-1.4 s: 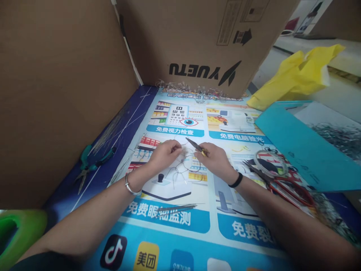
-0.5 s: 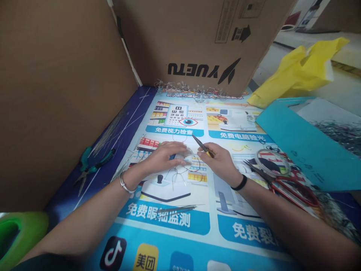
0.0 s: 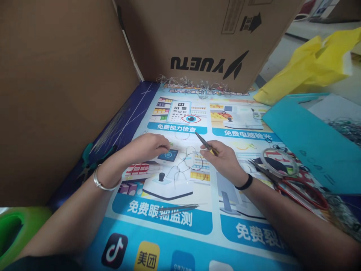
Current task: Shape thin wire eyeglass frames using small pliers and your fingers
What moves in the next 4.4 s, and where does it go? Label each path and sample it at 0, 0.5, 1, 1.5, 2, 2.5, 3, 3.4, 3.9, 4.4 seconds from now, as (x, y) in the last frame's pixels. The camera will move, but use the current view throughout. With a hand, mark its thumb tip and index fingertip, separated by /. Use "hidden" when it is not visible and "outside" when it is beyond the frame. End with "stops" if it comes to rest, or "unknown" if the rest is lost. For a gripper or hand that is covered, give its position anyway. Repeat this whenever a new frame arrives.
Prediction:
yellow-handled needle-nose pliers: (207, 145) (206, 145) (206, 145) (206, 147) (206, 147) (204, 148) (197, 155) (197, 156) (197, 153) (200, 153)
looped thin wire frame: (188, 163) (187, 164) (187, 165) (184, 165) (184, 164) (182, 163) (182, 164) (181, 163) (181, 159) (181, 158)
left hand: (168, 150)/(170, 153) (174, 165)/(171, 169) (169, 174)/(172, 178) (167, 172)/(168, 176) (166, 171)/(166, 176) (162, 167)/(165, 167) (166, 167)/(168, 171) (168, 166)/(165, 172) (180, 150)/(181, 154) (177, 143)/(176, 144)
right hand: (203, 151)/(202, 149) (202, 151)/(201, 149) (201, 152)/(201, 149) (201, 153)/(201, 150) (201, 153)/(201, 151) (200, 154)/(200, 150) (196, 160)/(195, 155) (197, 161)/(194, 156) (200, 159)/(197, 154) (204, 155)/(201, 151)

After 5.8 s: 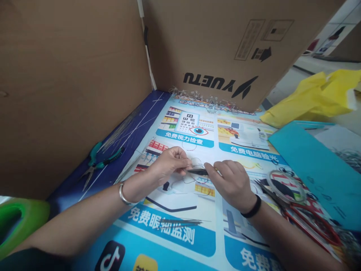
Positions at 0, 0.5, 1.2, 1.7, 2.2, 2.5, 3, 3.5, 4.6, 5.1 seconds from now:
left hand: (195, 162)/(185, 160) (193, 160)/(184, 158) (192, 161)/(184, 159) (192, 161)/(184, 159) (192, 160)/(185, 158) (193, 164)/(188, 163) (189, 154)/(189, 160) (186, 155)/(183, 161) (189, 162)/(186, 167) (189, 161)/(185, 167)
right hand: (212, 171)/(205, 168) (212, 171)/(206, 167) (211, 170)/(206, 166) (211, 171)/(206, 166) (206, 175)/(205, 173) (205, 180)/(205, 183) (206, 176)/(204, 176) (207, 172)/(206, 167) (209, 175)/(203, 169) (209, 174)/(203, 168)

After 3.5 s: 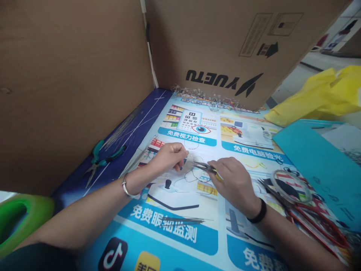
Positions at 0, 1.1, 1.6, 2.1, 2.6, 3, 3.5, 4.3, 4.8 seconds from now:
yellow-handled needle-nose pliers: (208, 168) (201, 174) (201, 173) (202, 176) (206, 175) (209, 169) (218, 165) stops
looped thin wire frame: (191, 167) (191, 169) (191, 169) (193, 170) (193, 169) (193, 169) (198, 168) (195, 168) (194, 167)
left hand: (189, 153)/(185, 159) (191, 160)/(189, 165) (191, 160)/(187, 166) (193, 161)/(192, 166) (191, 157)/(190, 162) (193, 158)/(192, 162) (193, 163)/(192, 162) (193, 154)/(191, 156) (191, 152)/(190, 154)
right hand: (210, 171)/(209, 166) (212, 174)/(205, 168) (212, 173)/(206, 167) (204, 181)/(205, 179) (208, 178)/(207, 177) (209, 173)/(211, 176) (221, 169)/(223, 171) stops

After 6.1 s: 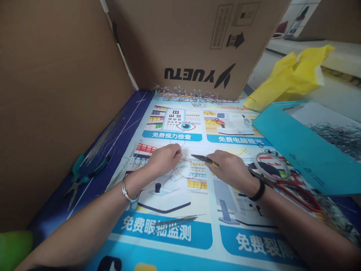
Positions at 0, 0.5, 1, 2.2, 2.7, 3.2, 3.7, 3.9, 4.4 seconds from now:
looped thin wire frame: (183, 165) (184, 165) (186, 166) (188, 168) (189, 170) (189, 169) (190, 170) (190, 170) (190, 166)
left hand: (179, 154)/(178, 157) (187, 154)/(188, 156) (186, 154)/(188, 156) (189, 156)/(187, 156) (189, 156)/(186, 157) (187, 157)/(186, 157) (184, 159)/(187, 160) (184, 160)/(188, 161) (185, 156)/(187, 158)
right hand: (209, 163)/(210, 164) (208, 163)/(211, 165) (214, 161)/(211, 160) stops

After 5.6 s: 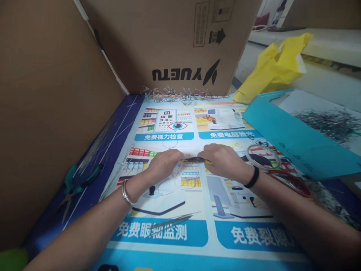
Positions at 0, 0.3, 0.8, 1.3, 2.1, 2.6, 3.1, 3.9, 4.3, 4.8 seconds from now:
yellow-handled needle-nose pliers: (199, 160) (198, 160) (198, 160) (197, 161) (197, 160) (199, 150) (192, 161) (198, 151) stops
left hand: (178, 159)/(184, 161) (179, 159)/(185, 162) (180, 159)/(183, 163) (180, 160)/(182, 163) (181, 159)/(183, 163) (174, 154)/(175, 156) (174, 154)/(175, 155) (176, 155)/(177, 157) (176, 156)/(177, 158) (177, 157)/(178, 160)
right hand: (208, 160)/(203, 161) (208, 160)/(204, 162) (208, 161)/(204, 162) (207, 160)/(204, 162) (207, 160)/(203, 162) (195, 160)/(200, 156) (191, 171)/(193, 163) (196, 159)/(199, 154) (195, 159)/(199, 154) (199, 157)/(200, 154)

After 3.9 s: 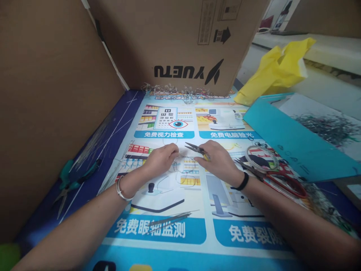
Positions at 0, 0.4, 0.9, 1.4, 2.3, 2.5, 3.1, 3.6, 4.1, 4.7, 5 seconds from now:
yellow-handled needle-nose pliers: (199, 150) (198, 150) (200, 149) (196, 160) (207, 164) (209, 162) (205, 162) (204, 163) (203, 165) (201, 166) (200, 166)
looped thin wire frame: (179, 164) (180, 164) (184, 168) (184, 169) (185, 169) (185, 169) (184, 170) (185, 172) (186, 175) (186, 178) (186, 180)
left hand: (176, 153)/(177, 155) (177, 154)/(177, 157) (177, 156)/(178, 158) (176, 156)/(176, 157) (176, 156)/(176, 159) (176, 157)/(176, 159) (177, 156)/(176, 159) (181, 158)/(181, 158) (182, 159)/(185, 160) (180, 160)/(179, 163) (181, 165)/(182, 165)
right hand: (196, 158)/(199, 153) (195, 158)/(199, 153) (200, 156)/(200, 153) (200, 169)/(194, 164) (209, 168)/(216, 168) (212, 167)/(218, 168) (209, 167)/(212, 166) (209, 167)/(211, 166) (209, 168)/(211, 167) stops

